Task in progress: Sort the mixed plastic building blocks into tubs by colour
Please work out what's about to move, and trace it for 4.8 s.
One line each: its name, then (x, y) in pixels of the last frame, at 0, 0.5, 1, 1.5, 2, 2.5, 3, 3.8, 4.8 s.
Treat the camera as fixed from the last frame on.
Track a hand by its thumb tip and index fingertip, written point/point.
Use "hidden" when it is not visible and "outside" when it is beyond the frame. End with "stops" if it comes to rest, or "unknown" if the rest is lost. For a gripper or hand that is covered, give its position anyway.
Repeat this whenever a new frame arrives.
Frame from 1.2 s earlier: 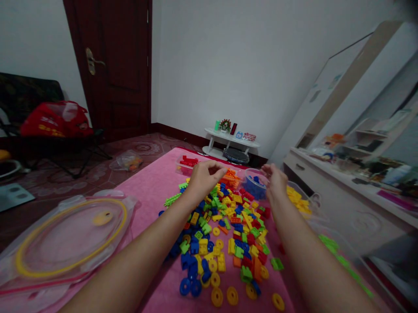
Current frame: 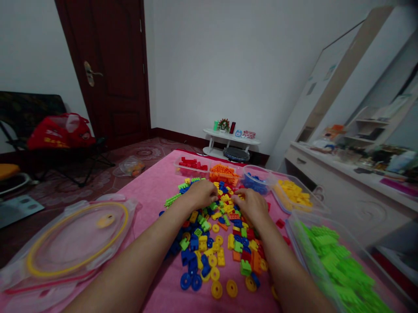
handful of yellow blocks: hidden hidden hidden hidden hidden hidden hidden (235, 195) (221, 192)
left hand: (216, 198)/(215, 200) (221, 191)/(223, 191) (227, 178)/(227, 189) (223, 178)/(218, 182) (222, 182)/(220, 181) (221, 184)/(220, 181) (204, 172)/(204, 176) (209, 193)/(207, 188) (224, 166)/(231, 174)
right hand: (233, 198)/(234, 194) (232, 191)/(232, 192) (224, 189)/(226, 176) (255, 221)/(244, 209) (244, 225)/(239, 213) (240, 230)/(234, 213) (228, 199)/(231, 195) (235, 186)/(233, 188) (234, 183)/(225, 183)

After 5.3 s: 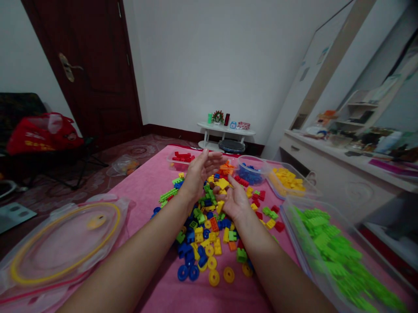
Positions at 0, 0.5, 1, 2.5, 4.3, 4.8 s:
handful of yellow blocks: (220, 185) (263, 171) hidden hidden hidden hidden
handful of yellow blocks: hidden hidden hidden hidden (219, 187) (263, 172)
left hand: (207, 148)/(221, 156) (199, 155)/(203, 156) (196, 155)/(201, 155) (184, 201)/(188, 193) (216, 160)/(222, 171) (213, 154)/(219, 163)
right hand: (227, 176)/(218, 178) (267, 163)/(267, 163) (306, 141)/(289, 144) (228, 209)/(226, 201) (226, 172)/(217, 179) (261, 161)/(259, 164)

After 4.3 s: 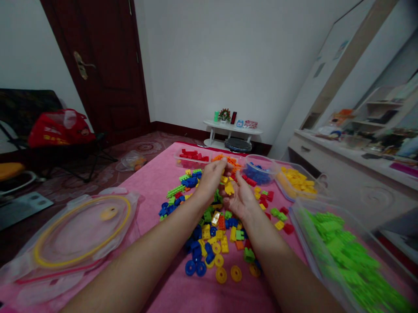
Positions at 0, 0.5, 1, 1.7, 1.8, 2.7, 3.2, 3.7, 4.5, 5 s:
handful of yellow blocks: (228, 186) (274, 172) (284, 173) hidden hidden hidden hidden hidden hidden hidden
left hand: (227, 158)/(232, 169) (224, 152)/(229, 161) (241, 179)/(243, 180) (262, 232)/(259, 223) (261, 227)/(252, 220) (234, 205)/(231, 195) (233, 209)/(233, 196) (234, 206)/(234, 200) (213, 179)/(211, 180) (210, 177)/(212, 172)
right hand: (236, 170)/(226, 177) (272, 160)/(271, 164) (290, 158)/(286, 158) (256, 180)/(255, 181) (255, 188)/(258, 186) (279, 219)/(270, 210) (287, 189)/(279, 186) (265, 201)/(261, 199) (237, 199)/(227, 192) (235, 195)/(233, 188)

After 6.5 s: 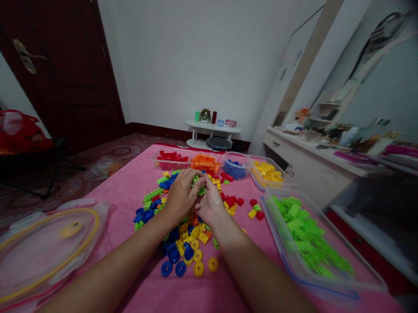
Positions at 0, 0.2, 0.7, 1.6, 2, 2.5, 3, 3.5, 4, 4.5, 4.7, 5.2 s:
handful of green blocks: hidden hidden hidden hidden hidden hidden hidden (197, 200) (205, 189) (199, 188) (198, 190) (209, 183)
left hand: (204, 179)/(204, 179) (206, 179)/(209, 175) (207, 194)/(211, 186) (206, 200)/(208, 198) (178, 173)/(176, 166) (187, 185)/(190, 178) (181, 198)/(188, 195) (184, 215)/(190, 209) (184, 180)/(187, 177) (191, 190)/(194, 186) (193, 194)/(192, 189) (191, 192)/(191, 191)
right hand: (203, 172)/(196, 183) (202, 171)/(200, 182) (284, 184)/(285, 192) (240, 204)/(232, 194) (212, 189)/(206, 186) (209, 185)/(205, 184) (203, 197)/(195, 190) (192, 207)/(192, 202) (204, 186)/(205, 187) (200, 191)/(196, 183) (203, 195)/(199, 188) (209, 188)/(206, 181)

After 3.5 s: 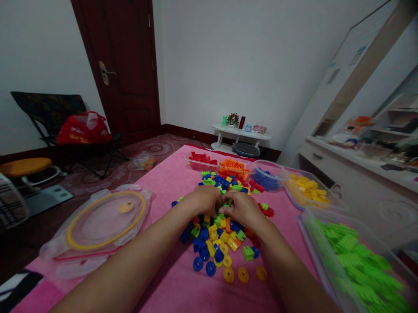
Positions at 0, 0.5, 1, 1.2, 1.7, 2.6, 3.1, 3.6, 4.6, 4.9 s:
handful of green blocks: (227, 204) (237, 195) (229, 193) (227, 195) (240, 190) (250, 187) (231, 193) (245, 204) hidden hidden
left hand: (214, 216)/(220, 212) (216, 183)/(219, 181) (221, 194)/(223, 190) (223, 198)/(221, 193) (221, 195)/(221, 194) (229, 183)/(227, 186) (231, 169)/(239, 174) (254, 190)/(256, 178) (233, 198)/(235, 198) (219, 196)/(224, 197)
right hand: (222, 211)/(222, 205) (237, 191)/(236, 193) (230, 196)/(225, 187) (233, 200)/(228, 193) (240, 195)/(236, 187) (238, 182)/(239, 187) (238, 182)/(227, 183) (239, 182)/(233, 182) (267, 194)/(267, 196) (252, 205)/(246, 202)

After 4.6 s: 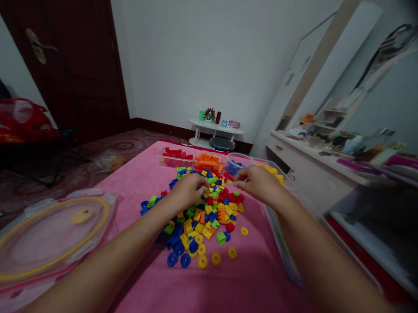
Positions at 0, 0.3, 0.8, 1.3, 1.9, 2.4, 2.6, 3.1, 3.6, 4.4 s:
left hand: (207, 190)/(209, 190) (194, 189)/(199, 190) (197, 190)/(201, 189) (199, 195)/(209, 195) (198, 188)/(203, 184) (192, 194)/(185, 198) (187, 203)/(191, 197) (194, 201)/(200, 193) (197, 198)/(198, 194) (192, 174)/(193, 172)
right hand: (236, 182)/(237, 185) (225, 194)/(219, 193) (212, 198)/(206, 188) (221, 206)/(218, 200) (228, 194)/(224, 193) (213, 196)/(212, 199) (201, 200)/(194, 193) (202, 209)/(199, 193) (201, 208)/(201, 201) (216, 175)/(214, 177)

